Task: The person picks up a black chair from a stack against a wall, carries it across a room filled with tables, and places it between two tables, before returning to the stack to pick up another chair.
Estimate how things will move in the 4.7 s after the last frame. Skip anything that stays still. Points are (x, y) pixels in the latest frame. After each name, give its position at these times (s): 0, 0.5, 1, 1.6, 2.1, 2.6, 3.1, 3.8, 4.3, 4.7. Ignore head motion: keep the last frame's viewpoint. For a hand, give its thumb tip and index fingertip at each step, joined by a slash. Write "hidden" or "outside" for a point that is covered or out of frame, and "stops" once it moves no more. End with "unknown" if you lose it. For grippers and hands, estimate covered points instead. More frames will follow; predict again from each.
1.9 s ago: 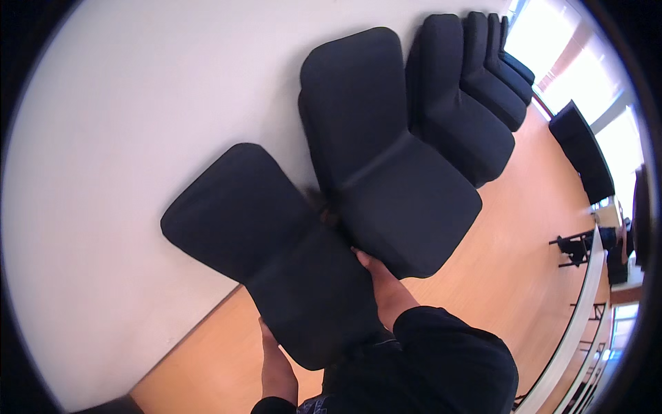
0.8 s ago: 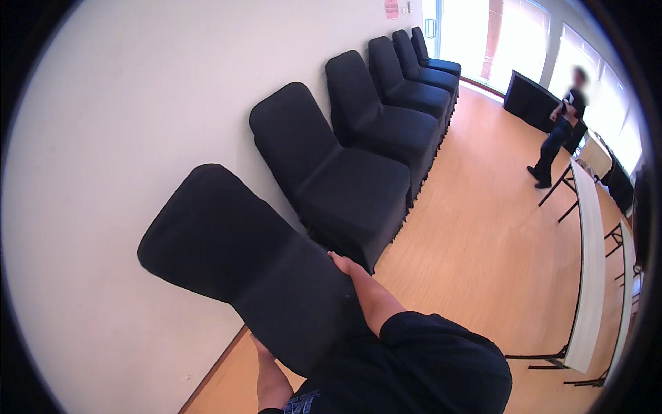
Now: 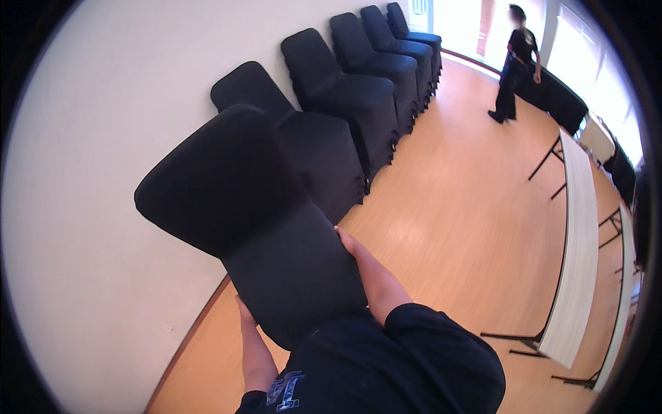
black covered chair: (267, 230) (287, 291) (343, 287) (493, 244) (519, 210) (526, 164) (487, 112) (509, 91) (511, 91) (512, 82)
left hand: (237, 292)/(252, 284) (266, 350)/(280, 339) (307, 349)/(322, 338) (431, 269)/(438, 271) (465, 212)/(468, 219) (485, 161)/(489, 172) (456, 126)/(461, 139) (475, 92)/(475, 101) (483, 89)/(486, 98) (487, 80)/(489, 89)
right hand: (336, 227)/(330, 238) (367, 282)/(368, 282) (425, 296)/(419, 299) (528, 289)/(513, 289) (541, 263)/(529, 261) (550, 210)/(540, 208) (521, 140)/(513, 142) (535, 117)/(529, 116) (530, 113)/(525, 113) (532, 103)/(527, 103)

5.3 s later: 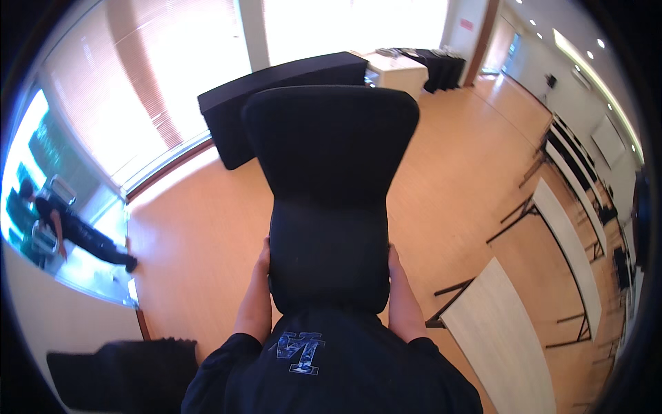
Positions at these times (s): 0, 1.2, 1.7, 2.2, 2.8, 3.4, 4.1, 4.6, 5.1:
black covered chair: (330, 202) (441, 131) (453, 117) (469, 108) (514, 136) (538, 145) (571, 188) (584, 207) (591, 235)
left hand: (266, 236)/(283, 240) (403, 110)/(409, 122) (418, 105)/(424, 114) (438, 101)/(444, 108) (490, 119)/(492, 127) (519, 130)/(521, 136) (558, 168)/(558, 174) (572, 187)/(572, 193) (587, 214)/(585, 219)
right hand: (387, 243)/(378, 244) (451, 179)/(445, 179) (465, 154)/(460, 157) (482, 134)/(477, 135) (513, 155)/(510, 154) (537, 167)/(534, 166) (560, 198)/(558, 198) (577, 219)/(575, 220) (585, 247)/(584, 247)

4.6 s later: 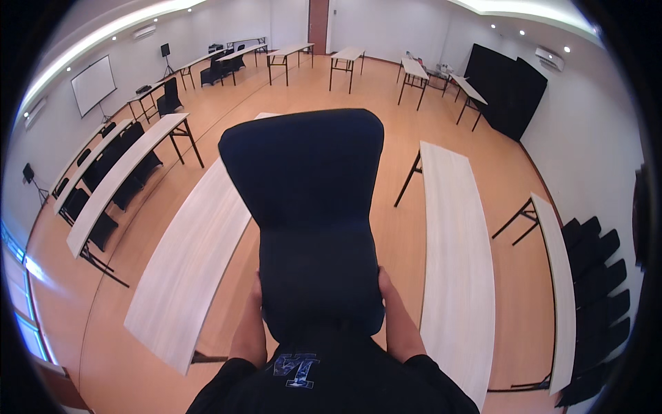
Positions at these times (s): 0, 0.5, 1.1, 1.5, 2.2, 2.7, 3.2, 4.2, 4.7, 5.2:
black covered chair: (314, 224) (348, 186) (363, 137) (357, 123) (390, 104) (366, 84) (370, 79) (369, 64) (378, 66) (380, 64)
left hand: (258, 267)/(275, 265) (293, 193)/(305, 197) (326, 137)/(335, 141) (322, 128)/(329, 130) (358, 101)/(363, 107) (346, 86)/(348, 91) (349, 84)/(352, 87) (354, 64)/(358, 67) (362, 62)/(365, 64) (366, 58)/(369, 61)
right hand: (380, 265)/(369, 266) (394, 215)/(384, 213) (395, 165)/(387, 164) (391, 136)/(385, 139) (406, 122)/(402, 124) (389, 97)/(386, 100) (390, 90)/(386, 92) (386, 75)/(383, 77) (393, 69)/(390, 70) (394, 67)/(391, 68)

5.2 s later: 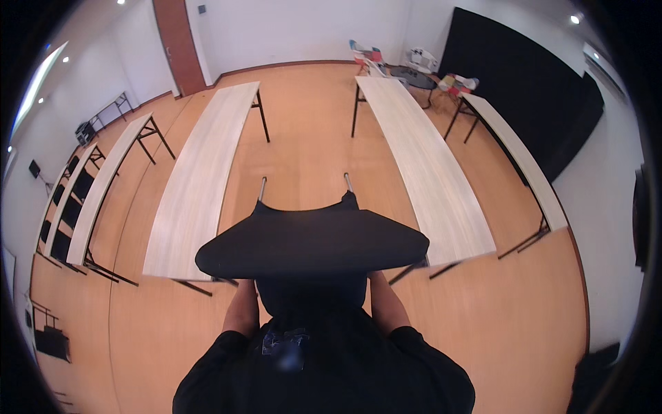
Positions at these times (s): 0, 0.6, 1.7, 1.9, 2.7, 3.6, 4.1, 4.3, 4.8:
black covered chair: (312, 255) (320, 170) (299, 94) (302, 91) (321, 62) (261, 60) (261, 52) (252, 52) (218, 65)
left hand: (245, 249)/(260, 248) (273, 164)/(282, 170) (274, 102)/(279, 104) (276, 100)/(281, 102) (293, 61)/(294, 68) (251, 73)/(254, 73) (243, 59)/(243, 63) (236, 57)/(237, 62) (213, 74)/(214, 79)
right hand: (371, 242)/(359, 243) (364, 170)/(353, 170) (334, 96)/(332, 101) (335, 95)/(332, 100) (337, 75)/(333, 77) (285, 56)/(286, 61) (279, 56)/(276, 59) (270, 56)/(267, 58) (237, 61)/(235, 64)

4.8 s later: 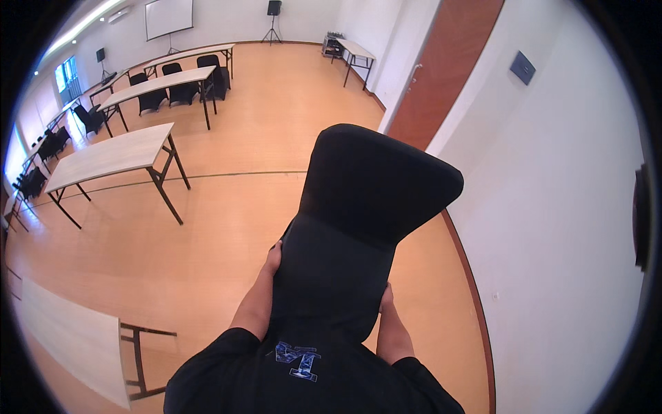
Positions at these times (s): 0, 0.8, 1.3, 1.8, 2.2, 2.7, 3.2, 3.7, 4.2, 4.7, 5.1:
black covered chair: (346, 231) (299, 142) (256, 113) (266, 88) (237, 88) (195, 90) (162, 93) (138, 105) (122, 108) (105, 113) (98, 125)
left hand: (280, 240)/(283, 246) (254, 160)/(259, 167) (224, 141)/(226, 151) (234, 102)/(236, 111) (213, 107)/(215, 113) (182, 106)/(185, 114) (153, 115)/(154, 123) (136, 123)/(138, 130) (121, 116)/(122, 123) (101, 131)/(103, 133) (97, 134)/(100, 137)
right hand: (387, 279)/(377, 277) (340, 166)/(332, 169) (296, 120)/(290, 126) (295, 100)/(288, 104) (267, 93)/(262, 98) (223, 87)/(220, 92) (189, 84)/(186, 90) (161, 90)/(159, 96) (143, 100)/(142, 105) (126, 101)/(124, 106) (117, 112)/(119, 117)

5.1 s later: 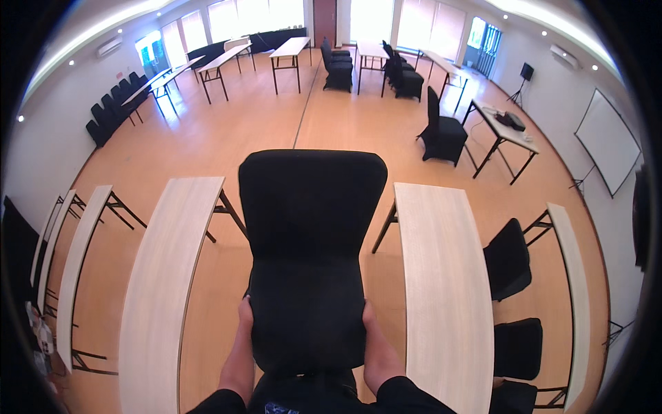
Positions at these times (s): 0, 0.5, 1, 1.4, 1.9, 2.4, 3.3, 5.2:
black covered chair: (307, 259) (318, 247) (316, 253) (315, 258) (313, 247) (309, 247) (302, 262) (291, 314)
left hand: (247, 295)/(254, 299) (268, 273)/(271, 277) (280, 271)/(277, 276) (272, 244)/(261, 238) (293, 198)/(284, 187) (281, 200)/(269, 201) (264, 263)/(257, 269) outside
right hand: (366, 297)/(362, 302) (365, 280)/(361, 288) (352, 277)/(349, 283) (351, 309)/(349, 314) (336, 317)/(326, 321) (352, 305)/(348, 309) (334, 361)/(333, 363) outside

